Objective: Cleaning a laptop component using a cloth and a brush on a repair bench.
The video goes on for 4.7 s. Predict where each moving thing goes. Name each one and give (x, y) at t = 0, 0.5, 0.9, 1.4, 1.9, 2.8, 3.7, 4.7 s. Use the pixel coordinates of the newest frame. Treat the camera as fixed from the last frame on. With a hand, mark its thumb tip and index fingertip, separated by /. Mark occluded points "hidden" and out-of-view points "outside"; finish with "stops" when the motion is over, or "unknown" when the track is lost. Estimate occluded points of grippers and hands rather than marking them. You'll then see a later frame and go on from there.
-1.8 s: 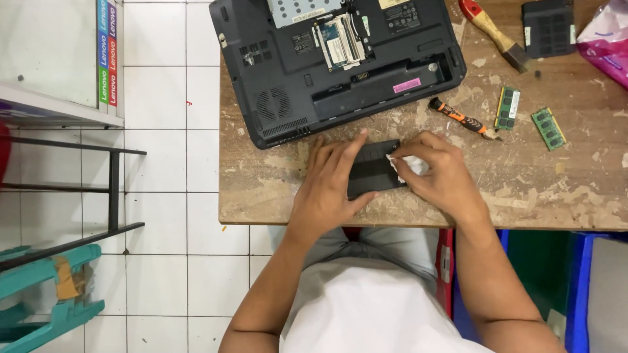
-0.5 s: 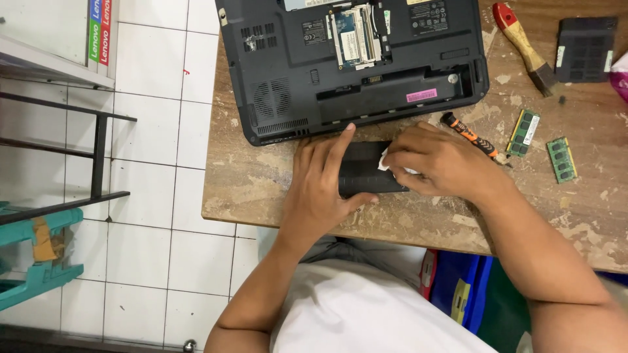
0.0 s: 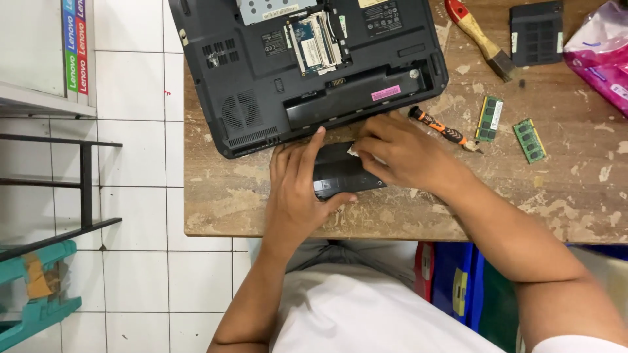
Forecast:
black rectangular drive bay cover: (343, 170) (348, 171) (348, 177) (344, 178) (355, 175) stops
crumpled white cloth: (357, 152) (481, 99) (474, 107) stops
wooden brush with red tip: (479, 37) (479, 37) (478, 36) (528, 62) (407, 127) (394, 142) (402, 135) (411, 127)
left hand: (359, 200)/(319, 130) (359, 201)/(323, 133) (358, 205)/(323, 137) (355, 206)/(319, 138) (362, 223)/(336, 141) (347, 204)/(324, 133) (351, 207)/(322, 131) (351, 208)/(323, 132)
right hand: (359, 152)/(362, 153) (472, 93)/(464, 89) (484, 62)/(493, 40) (459, 73)/(469, 73) (372, 142)/(379, 138) (369, 151)/(372, 145) (375, 143)/(376, 137) (383, 140)/(382, 135)

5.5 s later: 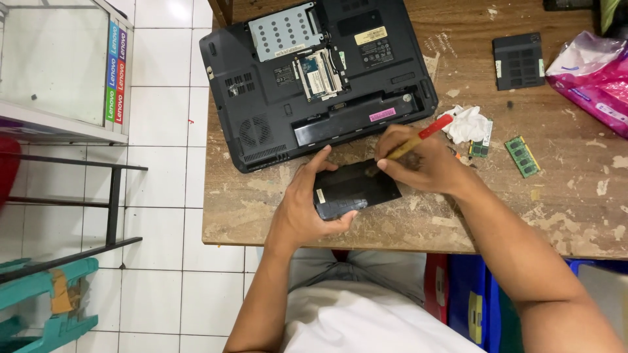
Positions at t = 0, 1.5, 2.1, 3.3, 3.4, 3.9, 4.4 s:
wooden brush with red tip: (409, 145) (391, 160) (382, 167) (409, 142) (408, 146) (375, 176) (352, 197)
right hand: (377, 164)/(375, 162) (365, 165)/(365, 161) (359, 175)/(353, 170) (383, 163)/(385, 166) (383, 168)/(385, 171) (357, 197)/(359, 193) (334, 208)/(332, 203)

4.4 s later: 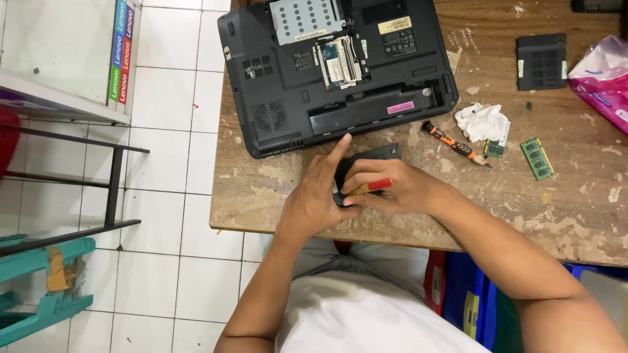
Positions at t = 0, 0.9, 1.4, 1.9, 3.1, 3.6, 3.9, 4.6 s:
wooden brush with red tip: (366, 188) (407, 171) (429, 155) (422, 151) (401, 166) (403, 171) (396, 175) (390, 179)
right hand: (346, 198)/(345, 194) (391, 188)/(385, 184) (407, 173)/(406, 169) (399, 165)/(400, 163) (381, 178)/(383, 176) (382, 177)/(381, 175) (377, 186)/(377, 183) (353, 188)/(350, 185)

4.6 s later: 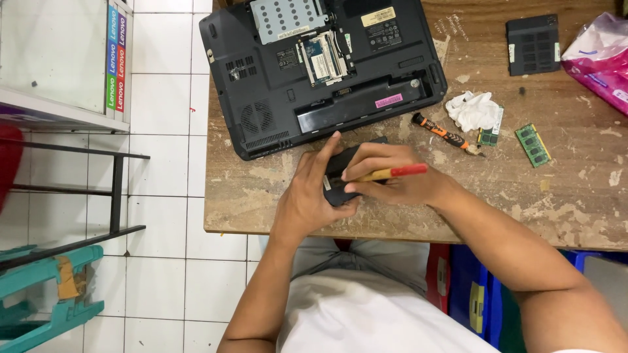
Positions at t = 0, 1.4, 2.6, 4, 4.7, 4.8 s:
wooden brush with red tip: (380, 175) (385, 165) (373, 171) (365, 169) (384, 152) (393, 143)
left hand: (354, 199)/(336, 135) (357, 201)/(338, 135) (354, 201)/(335, 133) (334, 205)/(316, 134) stops
right hand: (343, 186)/(340, 183) (360, 175)/(358, 174) (345, 176)/(342, 173) (340, 182)/(332, 179) (358, 162)/(352, 155) (371, 153)/(366, 148)

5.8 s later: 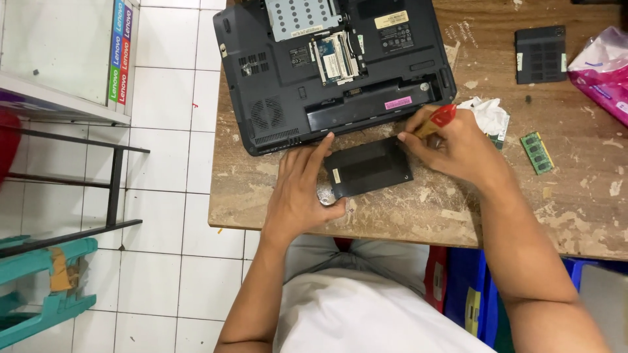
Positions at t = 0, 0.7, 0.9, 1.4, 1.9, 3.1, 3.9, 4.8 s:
wooden brush with red tip: (430, 126) (418, 158) (399, 169) (371, 178) (358, 174) (375, 166) (401, 150) (396, 152)
right hand: (403, 140)/(402, 135) (397, 180)/(397, 172) (381, 187)/(381, 183) (350, 192)/(355, 191) (339, 189)/(342, 186) (355, 182)/(359, 183) (382, 161)/(383, 157) (370, 160)/(371, 157)

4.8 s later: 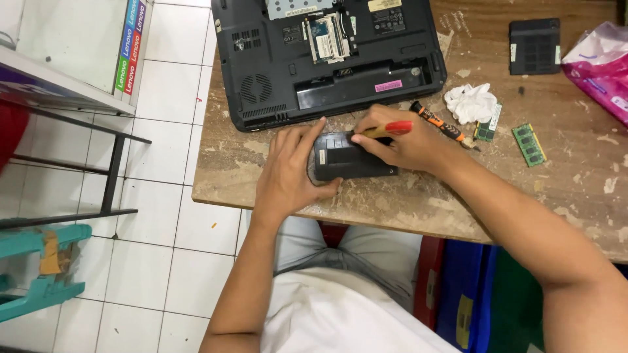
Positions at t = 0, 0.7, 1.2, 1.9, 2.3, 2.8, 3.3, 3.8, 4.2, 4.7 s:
wooden brush with red tip: (380, 131) (414, 127) (420, 114) (428, 122) (435, 123) (434, 125) (438, 134) (431, 137) stops
left hand: (336, 187)/(321, 121) (354, 191)/(331, 142) (347, 190)/(333, 141) (350, 188)/(338, 145) (351, 187)/(344, 154) (350, 187)/(343, 156) (349, 192)/(333, 135) (354, 190)/(330, 137) stops
right hand: (353, 139)/(354, 136) (382, 134)/(380, 138) (377, 133)/(387, 135) (377, 139)/(383, 130) (378, 133)/(386, 130) (384, 137)/(395, 145) (379, 157)/(392, 150) (376, 154)/(385, 141) (375, 152)/(386, 140) (379, 154)/(393, 146)

